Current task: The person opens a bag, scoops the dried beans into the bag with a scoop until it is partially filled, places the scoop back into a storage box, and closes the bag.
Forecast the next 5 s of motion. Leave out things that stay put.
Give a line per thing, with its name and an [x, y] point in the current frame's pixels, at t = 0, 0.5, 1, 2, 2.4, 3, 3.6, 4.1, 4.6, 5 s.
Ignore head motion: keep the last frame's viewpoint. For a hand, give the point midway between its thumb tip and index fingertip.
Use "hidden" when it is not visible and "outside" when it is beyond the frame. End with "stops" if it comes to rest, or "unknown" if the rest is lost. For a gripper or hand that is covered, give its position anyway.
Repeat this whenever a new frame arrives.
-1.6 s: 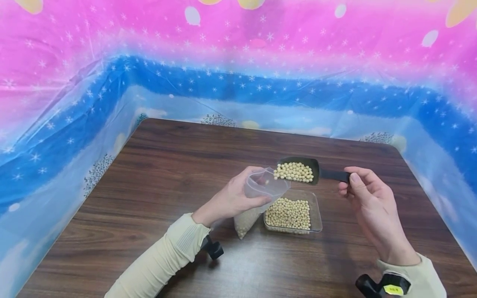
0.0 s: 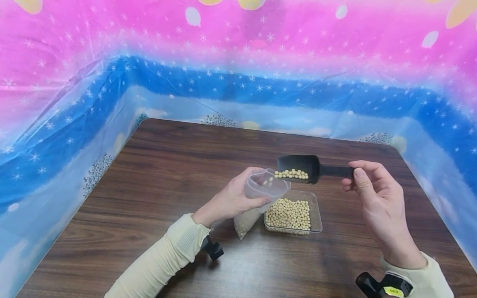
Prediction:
black plastic scoop: [309, 170] [305, 172] [321, 197] [309, 213] [300, 211] [299, 211] [314, 201] [332, 188] [320, 177] [311, 174]
right hand: [342, 168] [340, 169] [336, 181] [323, 197] [319, 200] [320, 204] [330, 200] [349, 189] [345, 178] [339, 173]

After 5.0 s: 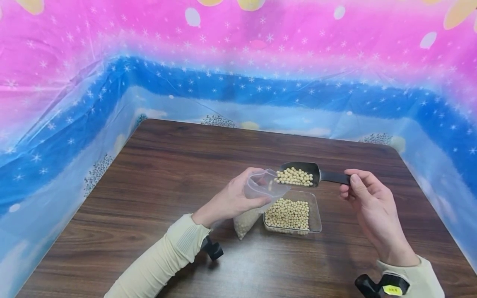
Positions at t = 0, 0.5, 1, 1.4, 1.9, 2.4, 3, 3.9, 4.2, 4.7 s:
black plastic scoop: [310, 175] [308, 175] [307, 176] [305, 181] [320, 202] [313, 205] [296, 206] [304, 205] [316, 199] [327, 186]
right hand: [338, 174] [338, 172] [338, 172] [338, 176] [332, 185] [319, 193] [315, 196] [323, 197] [332, 194] [345, 185]

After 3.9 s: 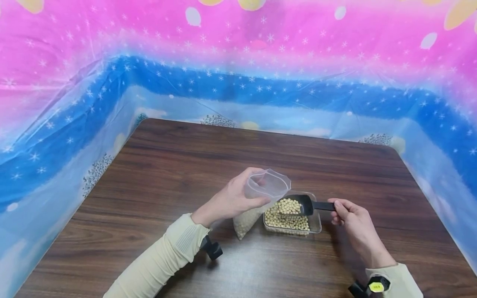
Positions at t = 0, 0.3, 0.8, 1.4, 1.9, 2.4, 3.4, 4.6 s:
black plastic scoop: [304, 205] [316, 199] [327, 186] [312, 178] [308, 176] [307, 176] [315, 205] [294, 214]
right hand: [323, 197] [332, 194] [346, 185] [339, 174] [337, 171] [338, 171] [316, 190] [311, 204]

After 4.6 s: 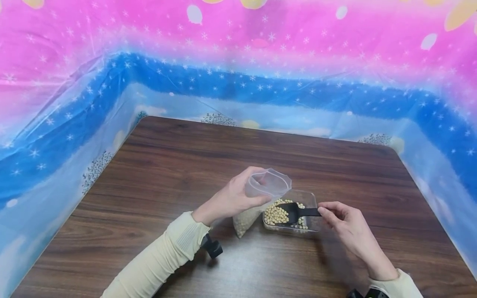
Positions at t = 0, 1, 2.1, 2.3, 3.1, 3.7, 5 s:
black plastic scoop: [294, 213] [314, 200] [306, 174] [305, 174] [331, 184] [310, 202] [300, 205]
right hand: [311, 203] [330, 196] [335, 170] [334, 170] [350, 170] [316, 186] [319, 197]

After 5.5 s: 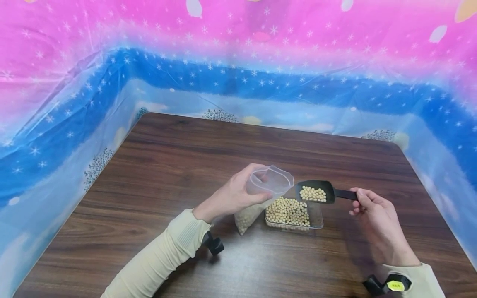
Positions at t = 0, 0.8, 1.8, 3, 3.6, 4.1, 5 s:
black plastic scoop: [325, 192] [323, 173] [311, 174] [313, 207] [294, 206] [296, 207] [333, 175]
right hand: [342, 188] [351, 175] [343, 172] [320, 193] [312, 196] [315, 200] [355, 178]

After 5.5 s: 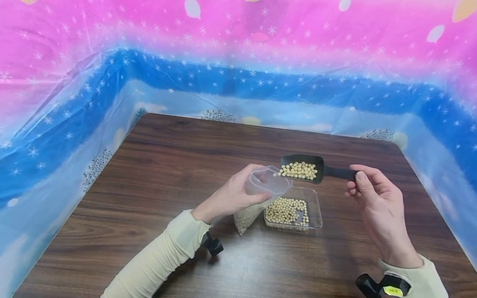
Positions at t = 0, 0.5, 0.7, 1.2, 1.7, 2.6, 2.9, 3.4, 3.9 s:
black plastic scoop: [314, 170] [310, 171] [309, 171] [315, 172] [319, 198] [297, 201] [289, 204] [297, 203] [324, 183]
right hand: [344, 170] [343, 169] [344, 169] [354, 169] [326, 184] [316, 188] [309, 195] [316, 195] [343, 184]

